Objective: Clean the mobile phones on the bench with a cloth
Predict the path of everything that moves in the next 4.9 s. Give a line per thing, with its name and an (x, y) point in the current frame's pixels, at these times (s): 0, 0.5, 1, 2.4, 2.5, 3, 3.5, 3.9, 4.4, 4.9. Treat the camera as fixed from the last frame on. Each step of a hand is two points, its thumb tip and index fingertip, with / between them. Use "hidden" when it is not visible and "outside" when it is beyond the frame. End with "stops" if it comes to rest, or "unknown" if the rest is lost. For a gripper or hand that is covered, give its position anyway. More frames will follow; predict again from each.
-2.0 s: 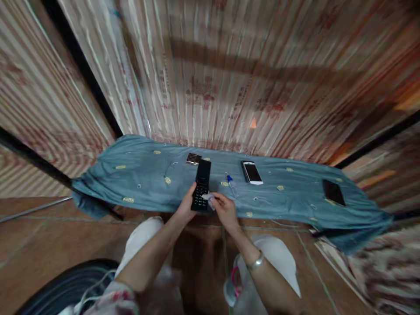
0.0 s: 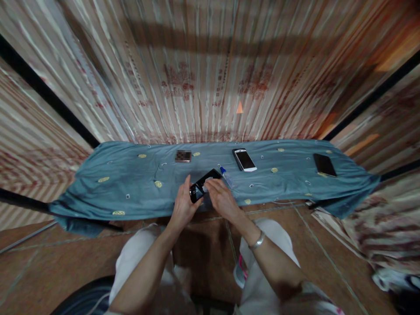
black flip phone: (204, 185) (206, 188) (207, 188) (208, 188) (210, 190) (205, 186) (198, 181) (192, 185) (187, 185) (182, 184)
small white cleaning cloth: (207, 186) (201, 188) hidden hidden hidden (204, 193) (214, 182) (208, 186) (195, 202) (189, 212)
left hand: (201, 197)/(190, 175) (201, 200)/(192, 176) (198, 200)/(188, 175) (199, 200)/(190, 174) (202, 202)/(193, 175) (201, 198)/(186, 172) (197, 188)/(185, 176) (186, 185)/(195, 184) (182, 184)/(191, 183) (177, 184)/(186, 184)
right hand: (210, 191)/(201, 184) (208, 190)/(199, 183) (197, 202)/(187, 198) (199, 200)/(191, 196) (201, 198)/(193, 193) (209, 193)/(199, 188) (219, 181)/(214, 177) (208, 185)/(206, 181) (194, 200)/(193, 202) (192, 210)/(187, 208)

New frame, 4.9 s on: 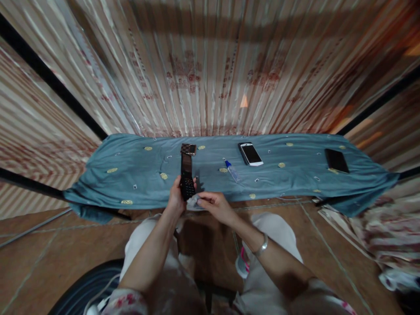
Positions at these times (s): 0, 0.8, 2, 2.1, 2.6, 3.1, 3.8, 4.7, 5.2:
black flip phone: (187, 177) (193, 177) (208, 185) (209, 186) (209, 185) (212, 185) (215, 185) (212, 181) (206, 185)
small white cleaning cloth: (194, 203) (194, 199) (206, 181) (206, 182) (208, 182) (215, 174) (224, 163) (222, 175) (204, 173)
left hand: (182, 176)/(191, 176) (183, 172)/(197, 176) (201, 180)/(210, 182) stops
right hand: (196, 202)/(192, 200) (197, 201)/(188, 197) (208, 184)/(203, 180) (208, 183)/(203, 180) (210, 183)/(206, 182) (209, 184)/(203, 178) (226, 164)/(222, 160) (224, 171)/(223, 166) (210, 180)/(204, 168)

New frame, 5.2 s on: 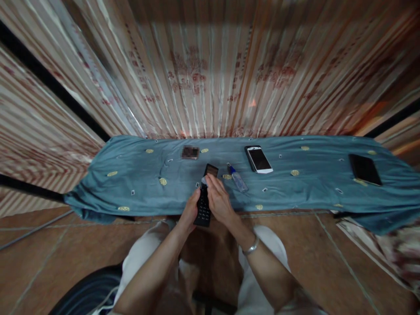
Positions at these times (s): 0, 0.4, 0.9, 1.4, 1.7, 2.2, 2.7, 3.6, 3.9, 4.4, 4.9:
black flip phone: (206, 194) (206, 192) (211, 196) (203, 197) (201, 189) (203, 184) (208, 191) (206, 191) (208, 189) (205, 186) (204, 185)
small white cleaning cloth: (204, 181) (208, 187) (209, 175) (210, 164) (224, 163) (199, 172) (215, 162) (212, 163) (225, 160) (223, 166) (218, 173)
left hand: (201, 189)/(206, 185) (201, 187)/(208, 187) (204, 188)/(212, 189) (198, 188)/(205, 187) (196, 182)/(205, 183) (196, 176)/(205, 178) (204, 182)/(209, 180) (203, 182)/(208, 182) (203, 182)/(208, 183) (199, 182)/(209, 183) (198, 181)/(209, 182)
right hand: (211, 189)/(204, 176) (213, 190)/(207, 183) (208, 196)/(202, 187) (215, 166)/(210, 160) (223, 162)/(220, 154) (206, 181)/(198, 172) (219, 166)/(213, 158) (215, 169)/(210, 163) (225, 160)/(220, 156) (222, 161)/(222, 163) (215, 167)/(215, 169)

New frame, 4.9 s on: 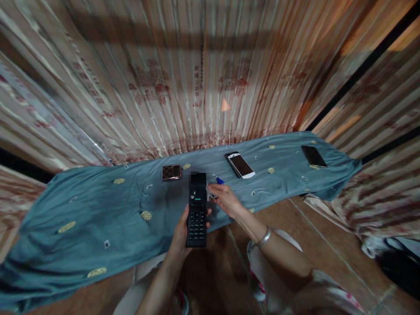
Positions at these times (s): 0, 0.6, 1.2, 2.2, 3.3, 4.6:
black flip phone: (198, 208) (192, 206) (200, 209) (210, 220) (213, 218) (208, 214)
small white cleaning cloth: (211, 193) (204, 202) (213, 191) (209, 180) (216, 180) (214, 185)
left hand: (191, 207)/(202, 202) (185, 206)/(197, 201) (194, 208)/(209, 206) (207, 213)/(213, 211) (207, 210)/(214, 208) (199, 207)/(212, 208)
right hand: (208, 188)/(207, 189) (199, 199)/(199, 204) (211, 185)/(209, 186) (212, 182)/(208, 179) (221, 185)/(213, 178) (222, 189)/(212, 181)

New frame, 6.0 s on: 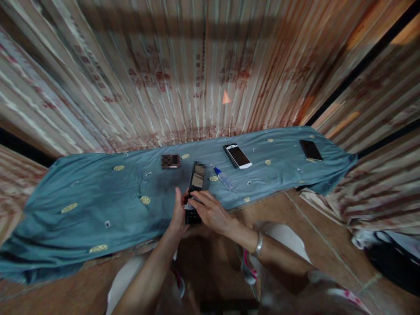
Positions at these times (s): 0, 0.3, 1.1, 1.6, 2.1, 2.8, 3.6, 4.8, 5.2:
black flip phone: (195, 192) (199, 195) (191, 190) (182, 186) (179, 186) (178, 183) (195, 192) (203, 197) (195, 193)
small white cleaning cloth: (189, 204) (190, 195) (193, 190) (187, 201) (186, 209) (181, 206) (187, 186) (208, 169) (196, 185)
left hand: (180, 188)/(197, 189) (187, 189)/(204, 190) (184, 190)/(194, 189) (175, 187)/(190, 182) (167, 186)/(182, 179) (162, 183)/(178, 182) (183, 187)/(196, 184) (195, 194)/(208, 193) (188, 192)/(199, 190)
right hand: (196, 207)/(187, 201) (198, 197)/(188, 192) (201, 190)/(193, 184) (195, 201)/(187, 197) (192, 210)/(187, 206) (185, 207)/(181, 205) (192, 186)/(187, 184) (215, 171)/(208, 165) (204, 190)/(196, 182)

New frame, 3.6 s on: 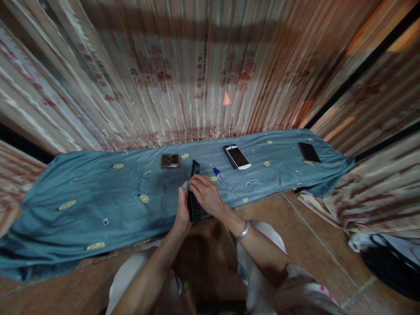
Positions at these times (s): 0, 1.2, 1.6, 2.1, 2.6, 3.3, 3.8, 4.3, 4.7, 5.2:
black flip phone: (194, 191) (202, 196) (194, 192) (197, 195) (201, 203) (200, 201) (194, 196) (191, 194) (189, 193) (199, 198)
small white cleaning cloth: (186, 186) (207, 169) (195, 185) (190, 192) (200, 173) (214, 173) (207, 184) (202, 191) (202, 192) (213, 177)
left hand: (182, 186)/(195, 183) (194, 193)/(207, 193) (187, 191)/(198, 189) (186, 192)/(199, 190) (195, 195)/(206, 197) (194, 196)/(205, 198) (188, 193)/(201, 191) (182, 194)/(197, 193) (182, 192)/(198, 195) (191, 194)/(209, 198)
right hand: (191, 186)/(186, 183) (214, 171)/(208, 165) (203, 190)/(195, 181) (200, 196)/(189, 190) (209, 175)/(201, 169) (213, 169)/(211, 166) (204, 178)/(203, 180) (198, 186)/(197, 187) (197, 188)/(196, 188) (210, 171)/(211, 170)

